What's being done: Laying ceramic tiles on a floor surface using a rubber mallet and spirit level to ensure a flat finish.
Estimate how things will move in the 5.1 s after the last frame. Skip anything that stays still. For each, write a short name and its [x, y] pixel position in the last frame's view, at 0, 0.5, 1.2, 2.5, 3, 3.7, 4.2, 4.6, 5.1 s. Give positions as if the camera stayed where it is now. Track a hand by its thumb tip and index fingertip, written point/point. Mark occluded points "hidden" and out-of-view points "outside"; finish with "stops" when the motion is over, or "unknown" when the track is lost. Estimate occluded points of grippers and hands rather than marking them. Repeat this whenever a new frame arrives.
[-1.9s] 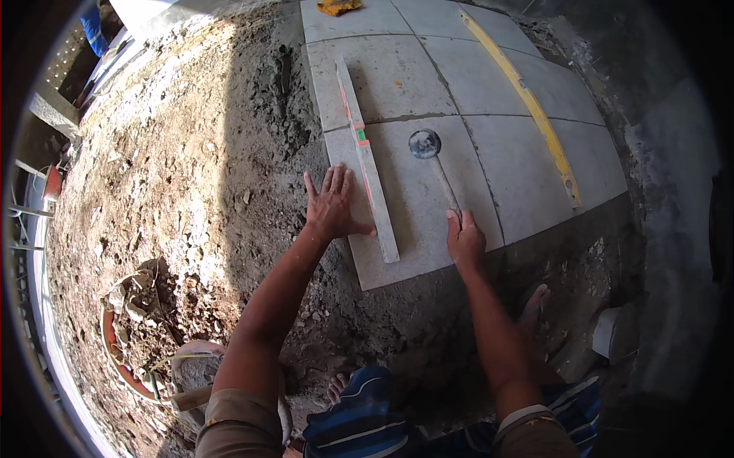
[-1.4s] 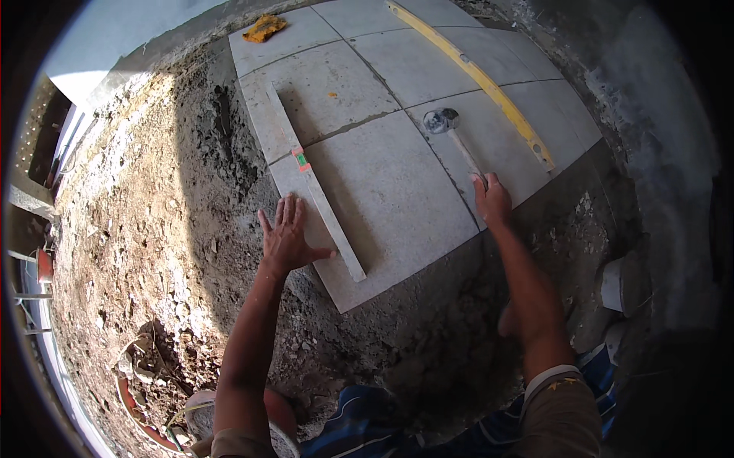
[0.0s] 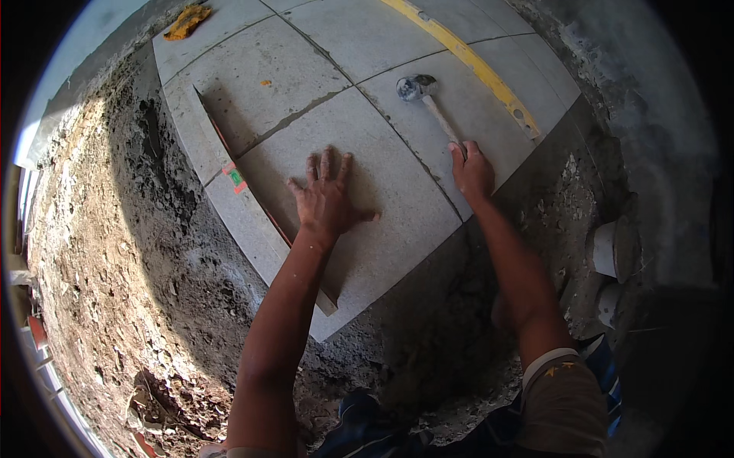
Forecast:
flat rectangular steel trowel: hidden [556, 318] [556, 318] [216, 245] [285, 339] [242, 305] [258, 302] [336, 385] [346, 387]
left hand: [372, 221]/[347, 156] [371, 220]/[347, 155] [217, 261]/[197, 244] [354, 403]/[348, 398] stops
right hand: [453, 146]/[465, 149] [517, 238]/[519, 223] [559, 310]/[569, 303] [206, 200]/[229, 208] [279, 286]/[303, 299] [224, 253]/[247, 265] [247, 253]/[266, 261] [334, 362]/[359, 359] [346, 381]/[364, 374]

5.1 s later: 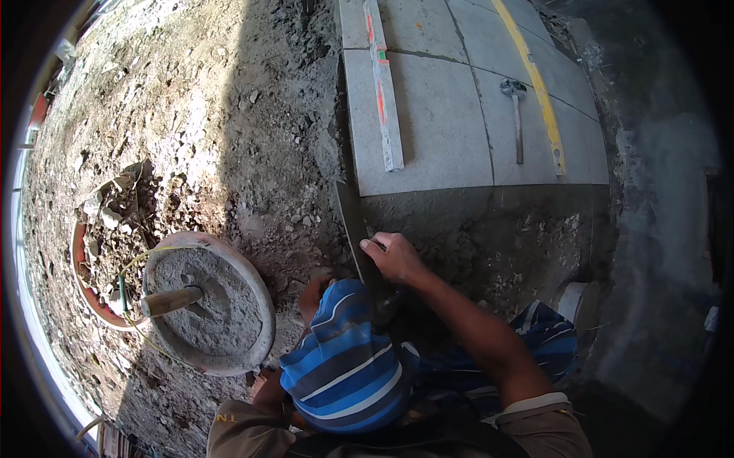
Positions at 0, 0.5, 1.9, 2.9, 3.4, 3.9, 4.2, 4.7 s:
flat rectangular steel trowel: [360, 246] [361, 253] [525, 213] [517, 214] [485, 217] [510, 284] hidden hidden
right hand: [363, 241]/[373, 250] [365, 249]/[377, 255] [525, 214]/[533, 207] [525, 216]/[526, 211] [491, 219]/[493, 213] [519, 297]/[524, 289] [515, 187]/[522, 181] [517, 136]/[523, 141]

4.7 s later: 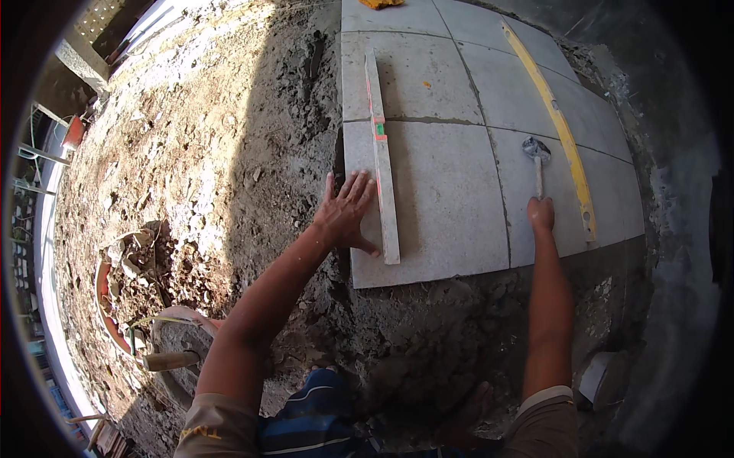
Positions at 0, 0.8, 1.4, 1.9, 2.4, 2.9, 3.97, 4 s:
rubber mallet with wooden handle: [538, 166] [455, 200] [437, 189] [435, 216] [439, 229] [437, 216] [449, 266] [446, 265]
right hand: [534, 200]/[542, 203] [454, 239]/[445, 252] [439, 238]/[441, 245] [444, 266]/[440, 276] [455, 280]/[451, 293] [464, 282]/[462, 300] [443, 309]/[444, 316] [441, 308]/[443, 315]

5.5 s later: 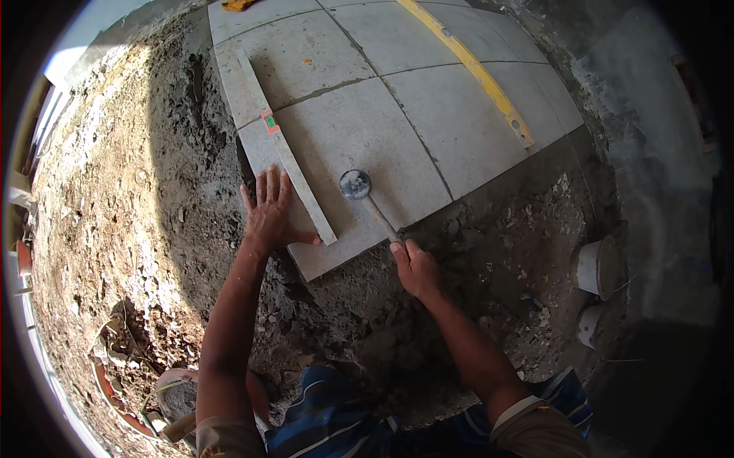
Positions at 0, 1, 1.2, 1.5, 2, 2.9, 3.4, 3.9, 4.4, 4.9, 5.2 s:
rubber mallet with wooden handle: [368, 203] [400, 162] [403, 120] [380, 123] [338, 101] [335, 115] [329, 113] [326, 106] [364, 108] [391, 125] [386, 149]
left hand: [313, 245]/[279, 172] [366, 205]/[343, 140] stops
right hand: [393, 247]/[404, 254] [417, 215]/[411, 230] [406, 175]/[402, 182] [394, 172]/[401, 178] [364, 142]/[373, 150] [361, 156]/[372, 165] [356, 146]/[365, 157] [353, 146]/[363, 158] [378, 157]/[378, 172] [397, 183]/[400, 191] [397, 203]/[406, 209]

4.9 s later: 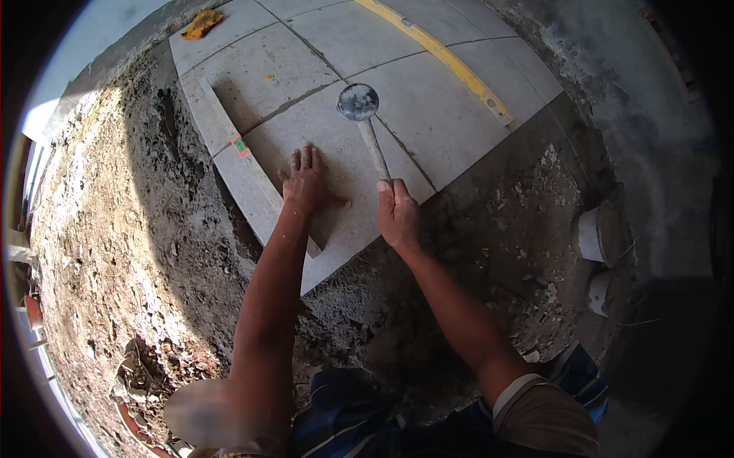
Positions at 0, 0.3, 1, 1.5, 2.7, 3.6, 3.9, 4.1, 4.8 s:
rubber mallet with wooden handle: [366, 127] [365, 151] [367, 129] [373, 132] [382, 171] [344, 125] [309, 133] [311, 138] [319, 149]
right hand: [379, 184]/[385, 192] [384, 203]/[394, 208] [382, 175]/[389, 184] [386, 178]/[393, 189] [400, 212]/[404, 221] [366, 176]/[362, 195] [334, 171]/[346, 181] [336, 168]/[349, 182] [344, 188]/[352, 199]

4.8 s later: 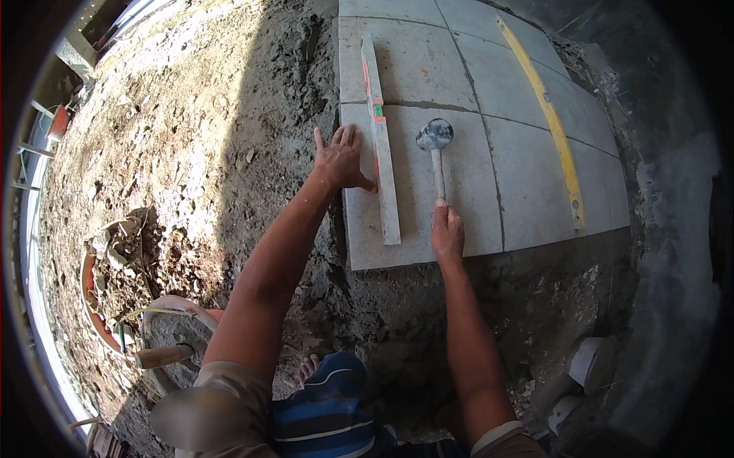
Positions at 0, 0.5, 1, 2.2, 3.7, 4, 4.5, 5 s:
rubber mallet with wooden handle: [437, 156] [444, 173] [468, 199] [477, 162] [483, 151] stops
right hand: [441, 200]/[436, 213] [446, 224]/[442, 239] [461, 255]/[455, 267] [470, 210]/[463, 222] [481, 193]/[494, 196] [486, 194]/[501, 194] [476, 195]/[479, 191] [459, 210]/[454, 222]

